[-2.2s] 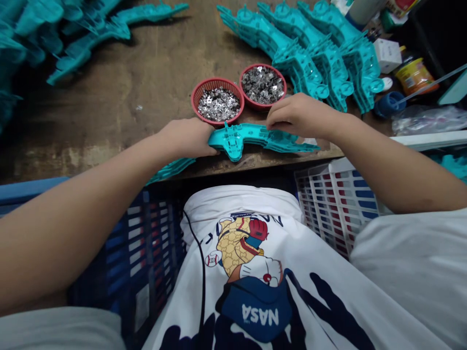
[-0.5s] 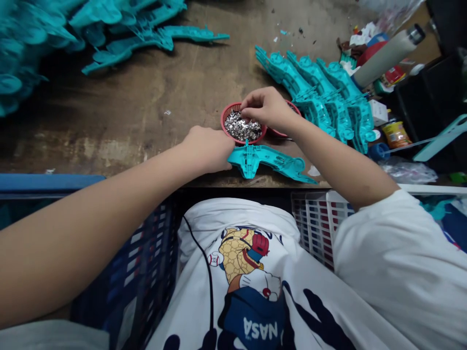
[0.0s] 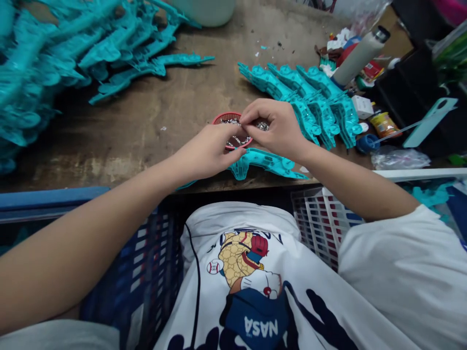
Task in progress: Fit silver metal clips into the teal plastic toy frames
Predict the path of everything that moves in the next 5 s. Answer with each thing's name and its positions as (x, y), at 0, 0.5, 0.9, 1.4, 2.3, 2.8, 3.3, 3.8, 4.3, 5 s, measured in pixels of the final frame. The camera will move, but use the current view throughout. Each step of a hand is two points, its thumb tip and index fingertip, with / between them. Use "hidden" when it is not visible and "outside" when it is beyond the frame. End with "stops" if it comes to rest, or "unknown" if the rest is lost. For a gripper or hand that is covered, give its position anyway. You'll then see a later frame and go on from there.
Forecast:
teal plastic toy frame: (244, 163) (244, 163) (257, 161) (256, 161) (254, 161) (253, 162) (259, 161) (256, 159) stops
small metal screwdriver: hidden hidden hidden hidden hidden (274, 158) (271, 160) (284, 138) (271, 138) (283, 135)
silver metal clip: (241, 125) (262, 152) (260, 151) (259, 152) hidden hidden hidden hidden hidden hidden
left hand: (242, 149)/(247, 146) (251, 165)/(253, 165) (255, 165)/(258, 154) (255, 163)/(258, 157) (254, 164)/(257, 153) (253, 164)/(257, 157) (253, 166)/(262, 158) (254, 164)/(262, 152) (254, 165)/(257, 161) (254, 165)/(258, 160)
right hand: (236, 129)/(239, 129) (268, 157)/(265, 157) (262, 155)/(261, 154) (261, 156)/(258, 155) (265, 146)/(286, 141) (275, 164)/(272, 163) (281, 163)/(277, 165) (288, 147)/(286, 150) (266, 153)/(258, 146) (283, 143)/(281, 138)

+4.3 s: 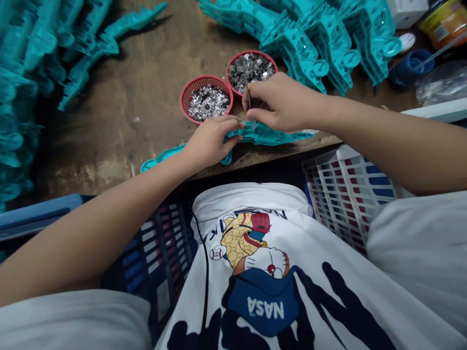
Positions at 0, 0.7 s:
small metal screwdriver: (248, 98) (269, 91)
right hand: (243, 121)/(237, 114) (268, 102)/(270, 96)

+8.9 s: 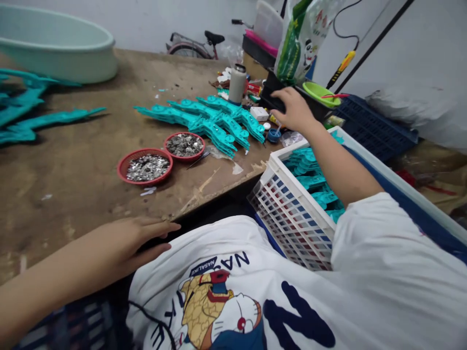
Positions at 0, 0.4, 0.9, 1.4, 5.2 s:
stack of teal toy frames: (198, 124) (198, 124) (195, 126) (188, 97) (324, 177)
left hand: (167, 239)/(178, 230) (167, 251)/(186, 245) (169, 257)/(187, 255) (162, 239)/(178, 236) (162, 237)/(177, 226)
right hand: (268, 112)/(268, 95) (207, 144)/(190, 125) (205, 145)/(195, 136) (201, 121)/(189, 107) (321, 162)/(326, 166)

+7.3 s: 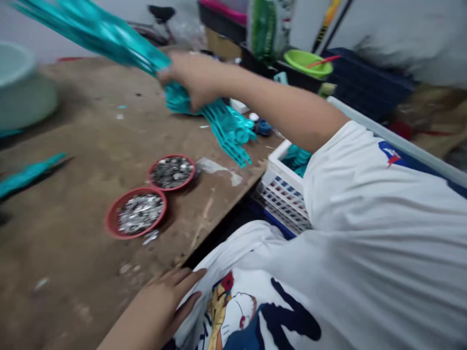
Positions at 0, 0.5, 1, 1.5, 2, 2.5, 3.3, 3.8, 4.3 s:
stack of teal toy frames: (177, 86) (397, 137) (340, 175) (333, 169) (335, 170) (337, 170) (338, 168) (354, 180) hidden
left hand: (195, 285)/(208, 273) (200, 293)/(202, 269) (197, 288)/(199, 270) (199, 289)/(199, 270) (204, 290)/(203, 272) (206, 292)/(204, 272) (201, 288)/(201, 270) (208, 284)/(211, 273) (196, 294)/(215, 283)
right hand: (189, 112)/(171, 95) (385, 140)/(406, 109) (334, 164)/(342, 152) (323, 156)/(340, 149) unknown

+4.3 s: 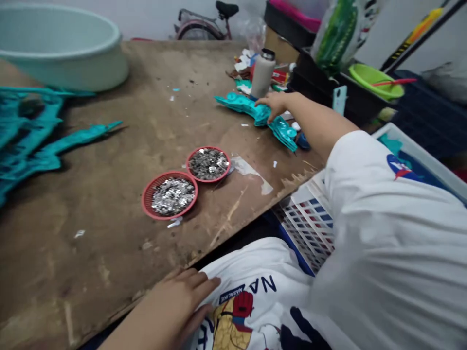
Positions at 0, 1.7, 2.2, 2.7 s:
stack of teal toy frames: (263, 114) (315, 163) (422, 219) (265, 264)
teal plastic toy frame: hidden (249, 213) (254, 222) (218, 252)
left hand: (205, 298)/(223, 290) (230, 230)/(245, 209) (242, 212)/(241, 210) (219, 228)/(220, 229)
right hand: (268, 125)/(257, 103) (296, 182)/(286, 152) (337, 229)/(335, 185) (253, 269)/(234, 251)

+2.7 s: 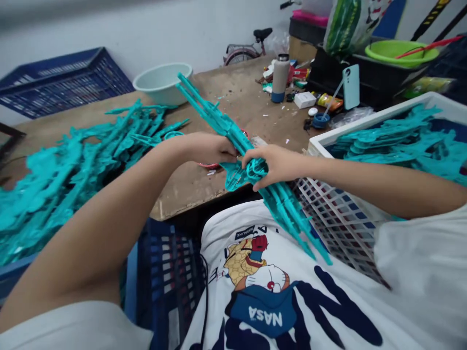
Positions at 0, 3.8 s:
stack of teal toy frames: (253, 167) (427, 214)
left hand: (234, 160)/(234, 160) (235, 218)/(256, 211)
right hand: (253, 188)/(240, 171) (422, 189)/(451, 176)

